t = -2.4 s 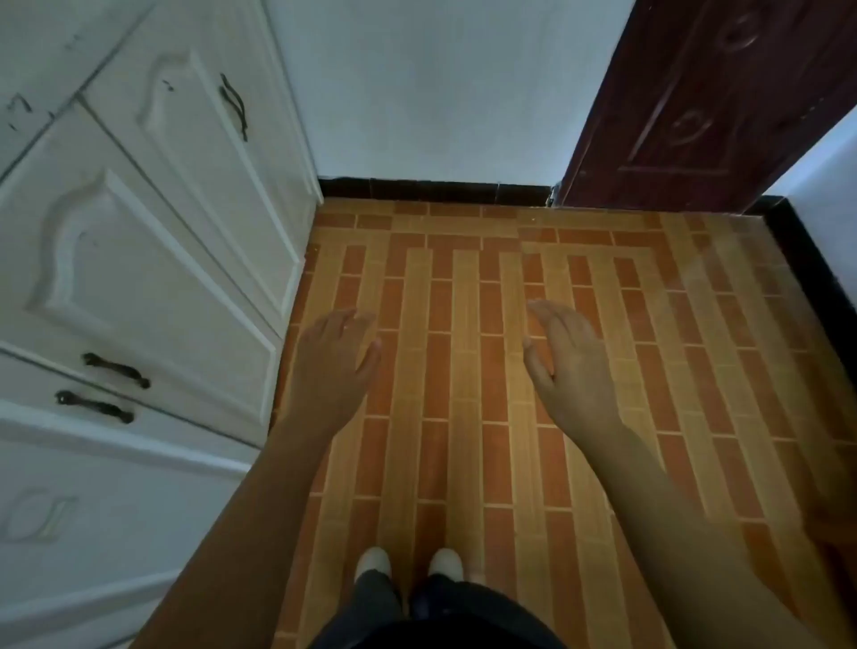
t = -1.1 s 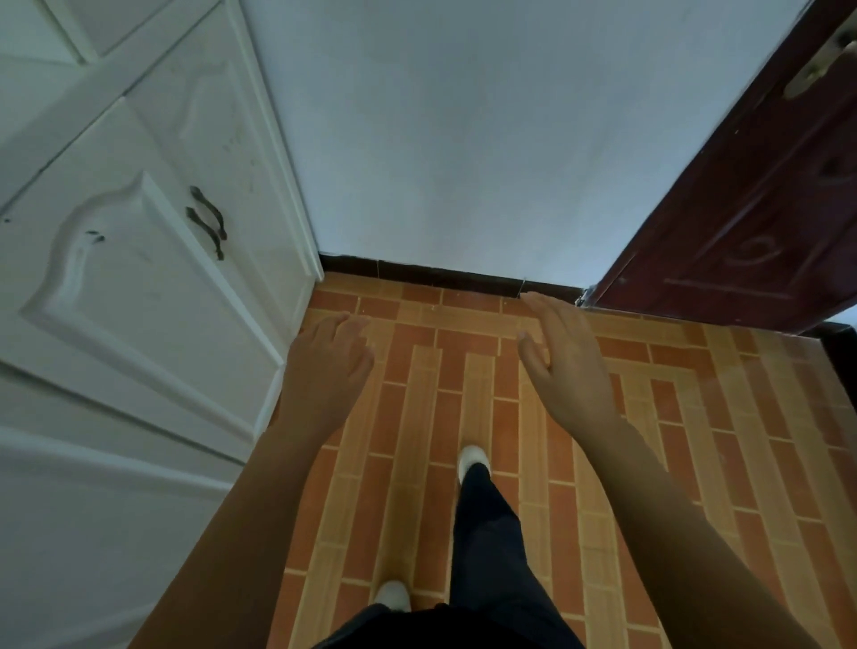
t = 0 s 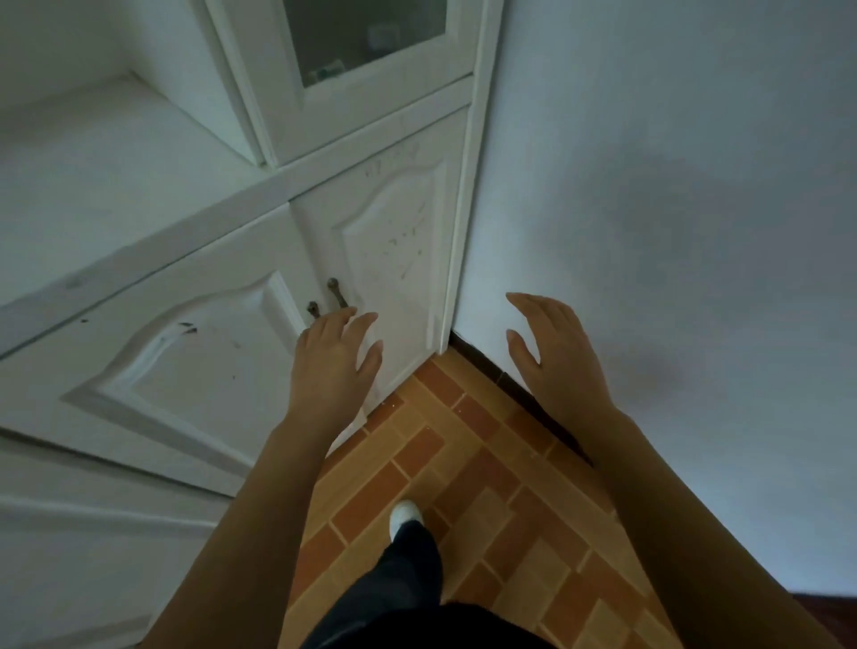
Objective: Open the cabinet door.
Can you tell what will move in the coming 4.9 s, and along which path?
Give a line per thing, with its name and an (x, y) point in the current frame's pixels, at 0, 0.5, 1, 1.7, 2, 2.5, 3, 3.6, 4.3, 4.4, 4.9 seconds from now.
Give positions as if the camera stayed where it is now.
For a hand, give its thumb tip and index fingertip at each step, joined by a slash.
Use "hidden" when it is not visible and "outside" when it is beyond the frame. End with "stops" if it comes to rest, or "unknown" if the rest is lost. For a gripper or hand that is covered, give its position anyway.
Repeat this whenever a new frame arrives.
white glass-paned cabinet door: (362, 33) (362, 33) (362, 33) (362, 33) outside outside outside outside outside outside outside
left hand: (376, 342)/(369, 319) (319, 271)/(304, 248) (236, 169)/(206, 129) (196, 124)/(141, 65) (214, 154)/(176, 116) (215, 169)/(190, 150) (205, 160)/(182, 154) (215, 160)/(193, 139) (450, 119)/(445, 59) (481, 116)/(476, 58) (596, 91)/(594, 16)
right hand: (509, 329)/(508, 301) (410, 229)/(402, 199) (332, 97)/(313, 49) outside outside outside outside outside outside outside outside

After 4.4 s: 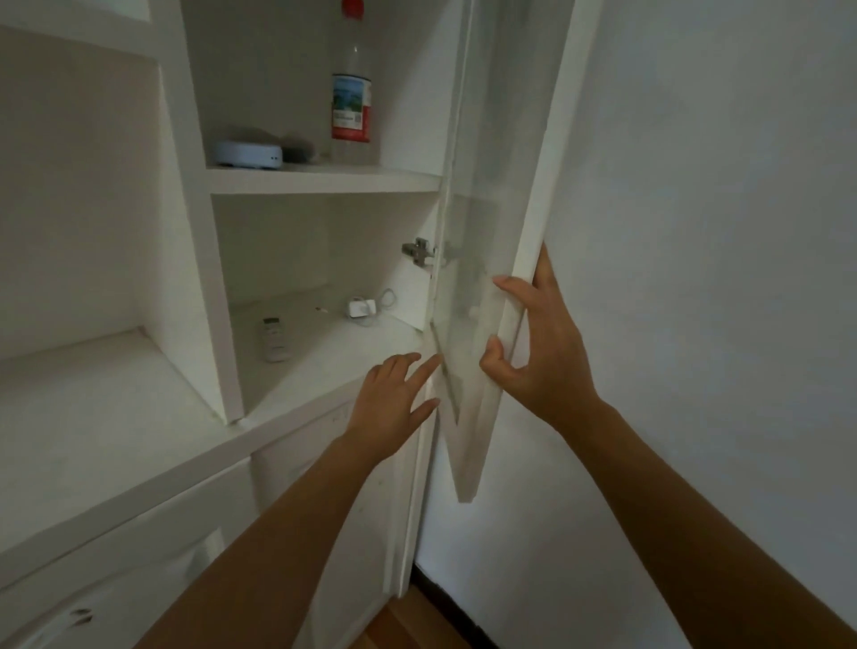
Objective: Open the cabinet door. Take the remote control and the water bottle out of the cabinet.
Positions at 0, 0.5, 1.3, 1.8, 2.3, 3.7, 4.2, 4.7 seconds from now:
white glass-paned cabinet door: (509, 141) (590, 134) (597, 126) (500, 175) stops
white remote control: (273, 339) (273, 339) (273, 339) (273, 339) (273, 339) (278, 329) (289, 323) (301, 307)
left hand: (440, 397)/(435, 353) (533, 380)/(522, 330) (547, 368)/(554, 328) (410, 324)/(408, 295) (312, 347)/(307, 318) (290, 345)/(267, 327) (296, 339)/(276, 311) (309, 327)/(288, 292)
right hand: (477, 332)/(495, 276) (622, 314)/(642, 263) (671, 322)/(682, 270) (539, 284)/(537, 246) (408, 322)/(405, 284) (379, 327)/(372, 309) (374, 346)/(367, 329) (373, 348)/(368, 332)

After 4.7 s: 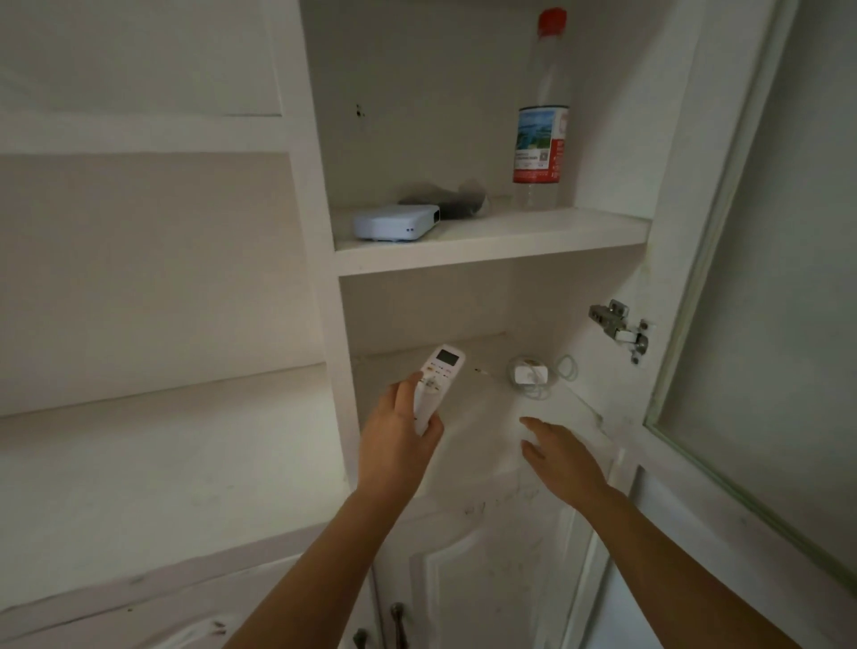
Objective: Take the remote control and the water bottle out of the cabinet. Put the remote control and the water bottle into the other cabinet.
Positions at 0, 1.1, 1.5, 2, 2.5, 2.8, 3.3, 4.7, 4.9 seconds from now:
white remote control: (434, 385) (492, 208) (490, 181) (485, 181) (483, 185) (484, 184) (461, 279) outside outside
clear water bottle with red cap: (542, 118) (542, 118) (542, 118) (542, 118) (560, 90) (616, 27) (627, 197) outside outside
left hand: (436, 414)/(420, 369) (492, 253)/(473, 198) (492, 232)/(471, 194) (486, 215)/(467, 183) (488, 223)/(466, 190) (491, 217)/(465, 181) (474, 324)/(434, 271) outside outside
right hand: (522, 440)/(522, 415) (574, 191)/(586, 162) (554, 156)/(575, 145) (508, 174)/(534, 162) (520, 164)/(546, 141) (560, 119)/(603, 94) (547, 296)/(596, 250) outside outside

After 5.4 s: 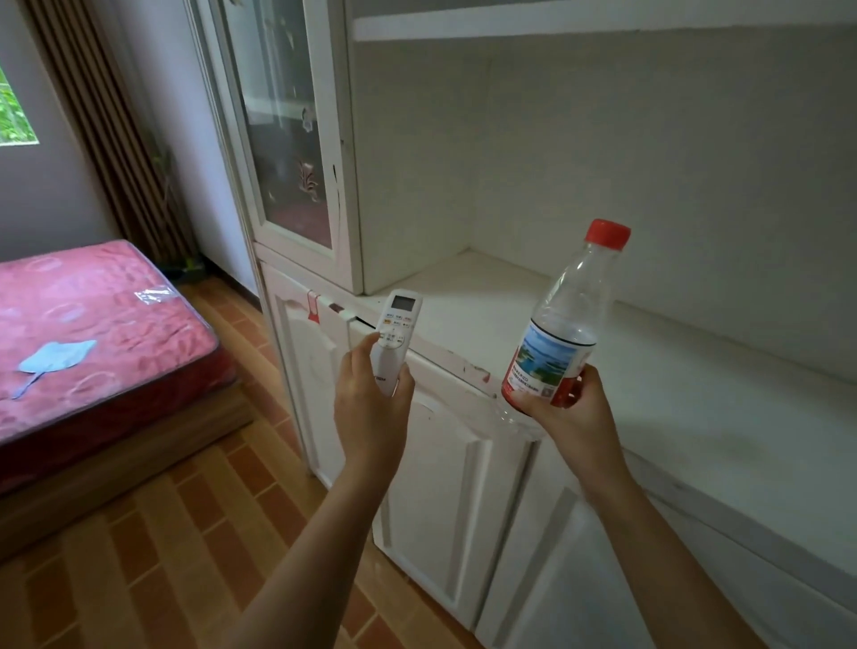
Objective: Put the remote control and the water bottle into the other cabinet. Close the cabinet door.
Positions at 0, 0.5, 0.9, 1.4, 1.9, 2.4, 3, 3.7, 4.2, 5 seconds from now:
white remote control: (392, 339) (424, 260) (435, 240) (458, 244) (467, 247) (470, 248) (464, 242) (452, 230) hidden hidden
clear water bottle with red cap: (560, 331) (521, 247) (509, 231) (507, 221) (508, 215) (506, 212) (503, 208) (496, 201) hidden hidden
left hand: (409, 367)/(376, 331) (428, 284)/(414, 257) (440, 259)/(430, 234) (461, 263)/(450, 240) (470, 265)/(460, 246) (472, 268)/(464, 248) (465, 260)/(458, 240) (553, 255)/(563, 245) (699, 348)/(725, 333) outside
right hand: (508, 392)/(547, 361) (488, 296)/(521, 276) (485, 273)/(516, 256) (487, 263)/(518, 252) (487, 256)/(520, 248) (488, 255)/(515, 245) (488, 248)/(517, 240) (608, 280)/(636, 249) (778, 406)/(848, 381) outside

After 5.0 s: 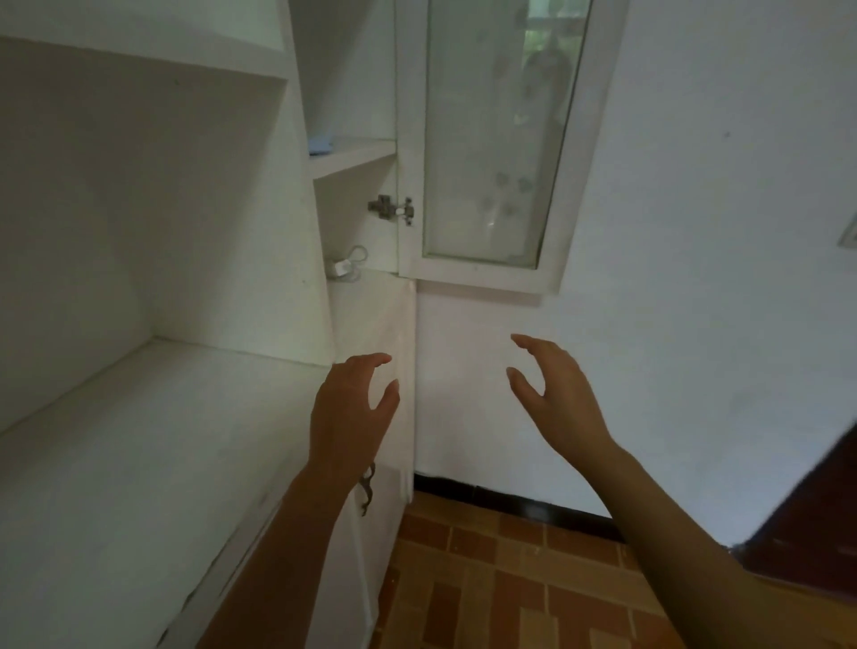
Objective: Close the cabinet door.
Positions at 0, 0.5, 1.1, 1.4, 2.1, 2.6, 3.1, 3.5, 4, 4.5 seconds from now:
white glass-paned cabinet door: (502, 100) (502, 100) (502, 100) (502, 100) (501, 110) (502, 108) (503, 105) (476, 100) (424, 103) (390, 100)
left hand: (394, 379)/(388, 354) (487, 313)/(477, 284) (501, 265)/(494, 237) (498, 256)/(500, 221) (498, 257)/(501, 221) (503, 273)/(503, 231) (547, 312)/(530, 264) (503, 318)/(480, 271) (431, 314)/(380, 262) (371, 311)/(287, 275)
right hand: (508, 368)/(511, 332) (603, 299)/(607, 276) (597, 241)/(598, 228) (579, 212)/(588, 193) (583, 214)/(579, 196) (585, 222)/(574, 199) (579, 233)/(559, 206) (541, 238)/(518, 209) (451, 258)/(438, 221) (392, 252)/(376, 201)

